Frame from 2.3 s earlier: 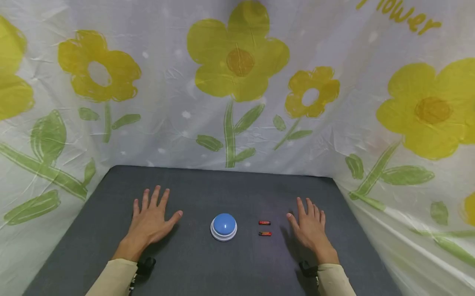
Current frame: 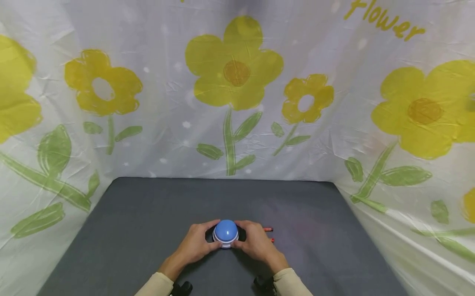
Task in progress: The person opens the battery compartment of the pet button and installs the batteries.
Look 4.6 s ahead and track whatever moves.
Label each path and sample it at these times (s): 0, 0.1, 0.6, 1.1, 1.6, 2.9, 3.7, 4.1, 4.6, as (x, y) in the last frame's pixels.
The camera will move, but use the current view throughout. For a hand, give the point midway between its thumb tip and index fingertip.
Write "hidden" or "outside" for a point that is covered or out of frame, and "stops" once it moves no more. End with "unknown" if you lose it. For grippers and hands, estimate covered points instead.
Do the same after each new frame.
blue and white pet button: (226, 233) (225, 232) (224, 223) (222, 214) (222, 218) (223, 235) stops
white battery cover: hidden hidden hidden hidden (222, 211) (223, 228) stops
left hand: (218, 231) (217, 230) (213, 223) (208, 214) (209, 216) (211, 235) stops
right hand: (228, 232) (228, 231) (228, 223) (230, 217) (231, 217) (231, 234) (232, 228) (223, 224) (218, 226)

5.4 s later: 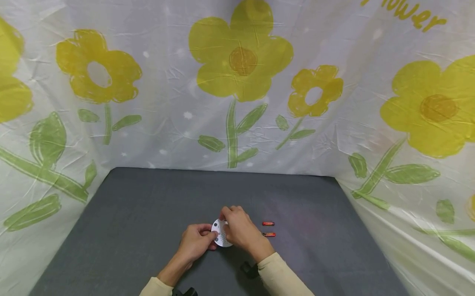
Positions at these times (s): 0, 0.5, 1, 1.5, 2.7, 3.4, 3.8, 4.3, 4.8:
white battery cover: (224, 224) (225, 224) (226, 222) (264, 213) (299, 233) (302, 234) stops
red and black battery: (268, 224) (268, 224) (268, 224) (268, 224) (268, 224) (268, 224) (268, 223) (267, 220) (253, 210)
right hand: (220, 222) (220, 222) (224, 217) (259, 210) (294, 228) (272, 219) (264, 222) (262, 220) (246, 212)

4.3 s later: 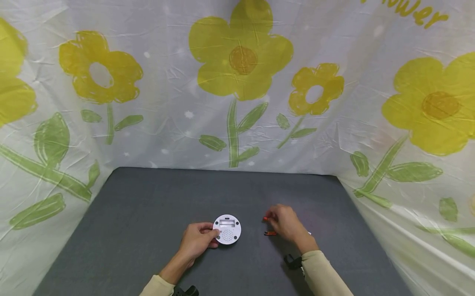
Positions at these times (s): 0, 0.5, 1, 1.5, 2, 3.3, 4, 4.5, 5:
red and black battery: (268, 219) (254, 209) (234, 216) (228, 221) stops
red and black battery: (270, 234) (270, 234) (270, 234) (270, 234) (270, 234) (270, 234) (270, 234) (267, 232) (246, 217)
right hand: (263, 219) (247, 210) (229, 217) (224, 220) (226, 217) (232, 219) (261, 224) (264, 231) (242, 217)

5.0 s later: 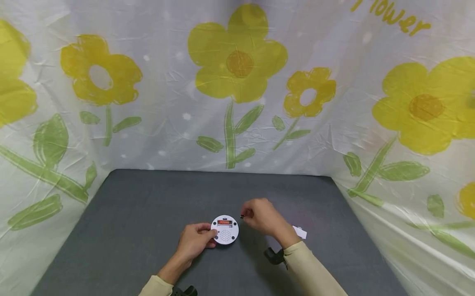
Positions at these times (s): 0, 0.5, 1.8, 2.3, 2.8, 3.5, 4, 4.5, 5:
red and black battery: (243, 216) (222, 223) (222, 226) stops
right hand: (240, 217) (218, 219) (217, 218) (218, 219) (219, 221) (254, 215) (286, 218) (291, 229) (292, 230)

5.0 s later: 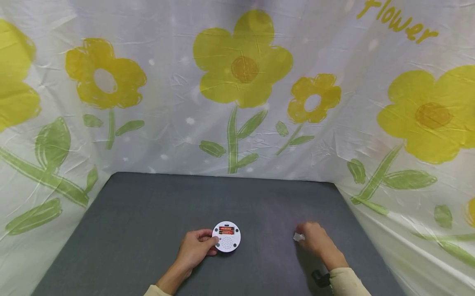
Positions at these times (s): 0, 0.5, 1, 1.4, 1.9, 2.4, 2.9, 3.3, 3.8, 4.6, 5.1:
white battery cover: (299, 238) (284, 220) (260, 206) (241, 209) (227, 222) (226, 228) (225, 228) (226, 229) (226, 228) (226, 229) (227, 225)
right hand: (295, 238) (279, 221) (254, 207) (235, 209) (222, 221) (219, 226) (220, 224) (225, 223) (224, 223) (233, 234) (233, 235)

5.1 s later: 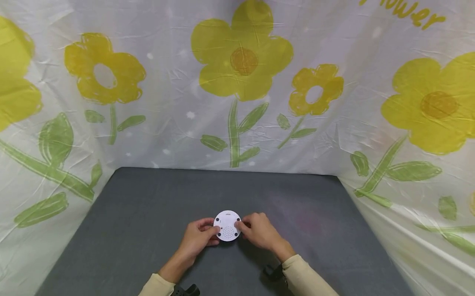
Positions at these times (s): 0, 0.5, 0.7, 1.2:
left hand: (215, 224) (212, 213) stops
right hand: (235, 228) (233, 213) stops

